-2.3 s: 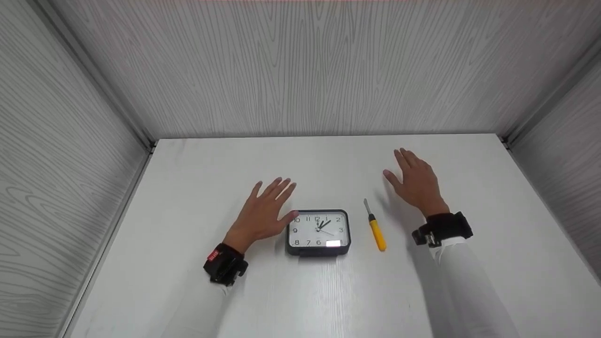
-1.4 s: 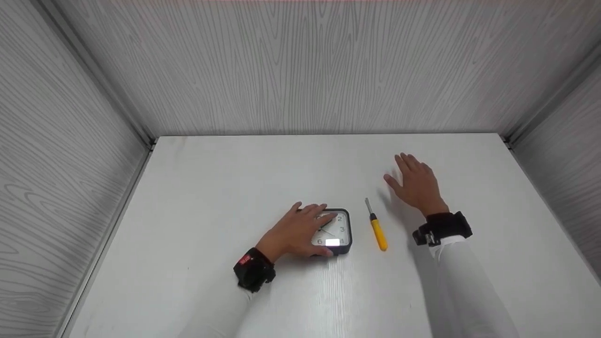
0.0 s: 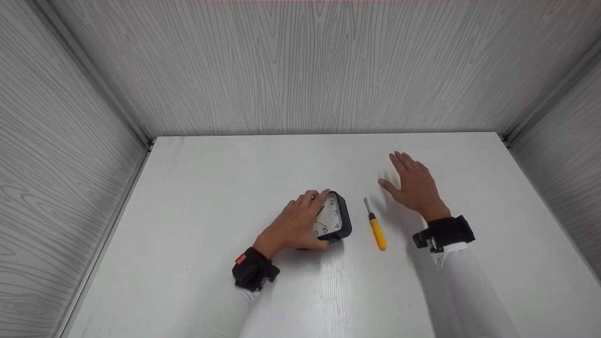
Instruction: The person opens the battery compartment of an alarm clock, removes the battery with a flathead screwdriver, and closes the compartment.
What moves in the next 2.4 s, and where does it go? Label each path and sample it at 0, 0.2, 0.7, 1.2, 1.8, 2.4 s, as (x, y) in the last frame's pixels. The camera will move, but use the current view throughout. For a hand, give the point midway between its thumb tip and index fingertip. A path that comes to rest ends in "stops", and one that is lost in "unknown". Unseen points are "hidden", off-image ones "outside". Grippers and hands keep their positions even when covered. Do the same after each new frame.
black alarm clock: (324, 219) (324, 216) (324, 213) (323, 210) (321, 204) (323, 205)
left hand: (324, 212) (323, 209) (321, 205) (318, 201) stops
right hand: (381, 164) (379, 166) (374, 174) (367, 177) (361, 185) (343, 204)

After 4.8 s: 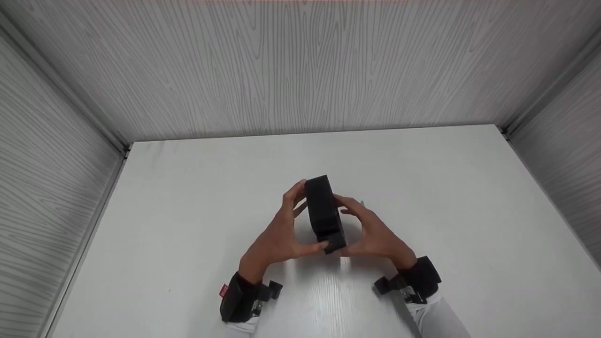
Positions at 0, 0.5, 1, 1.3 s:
right hand: (330, 220) (337, 213) stops

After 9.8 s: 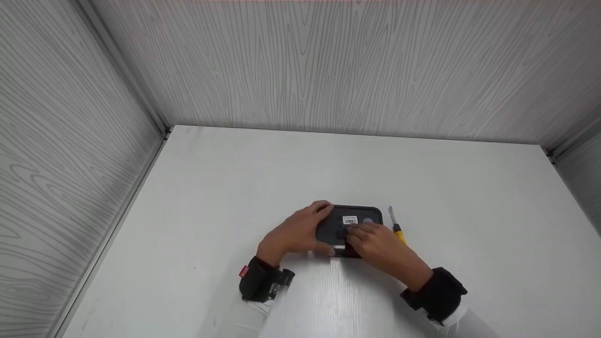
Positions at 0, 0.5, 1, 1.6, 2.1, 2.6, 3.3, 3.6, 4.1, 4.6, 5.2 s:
black battery cover: (346, 236) (345, 234) (346, 234) (352, 228) (368, 220) (401, 203) (418, 210) (418, 216) (420, 215) stops
right hand: (347, 235) (349, 232) (348, 232) (357, 227) (370, 219) (402, 205) (417, 209) (418, 212) (419, 214) (422, 217) (400, 226)

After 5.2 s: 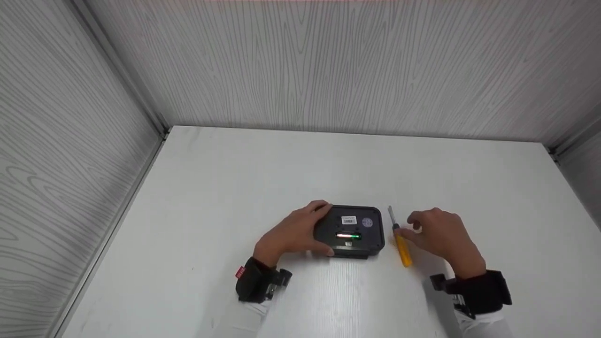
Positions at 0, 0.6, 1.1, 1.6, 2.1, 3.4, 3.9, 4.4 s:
yellow-handled screwdriver: (399, 238) (392, 236) (393, 233) (402, 218) (396, 210) (373, 234) (371, 233) (361, 232)
right hand: (399, 226) (396, 235) (403, 233) (404, 220) (397, 209) (383, 229) (382, 231) (378, 231)

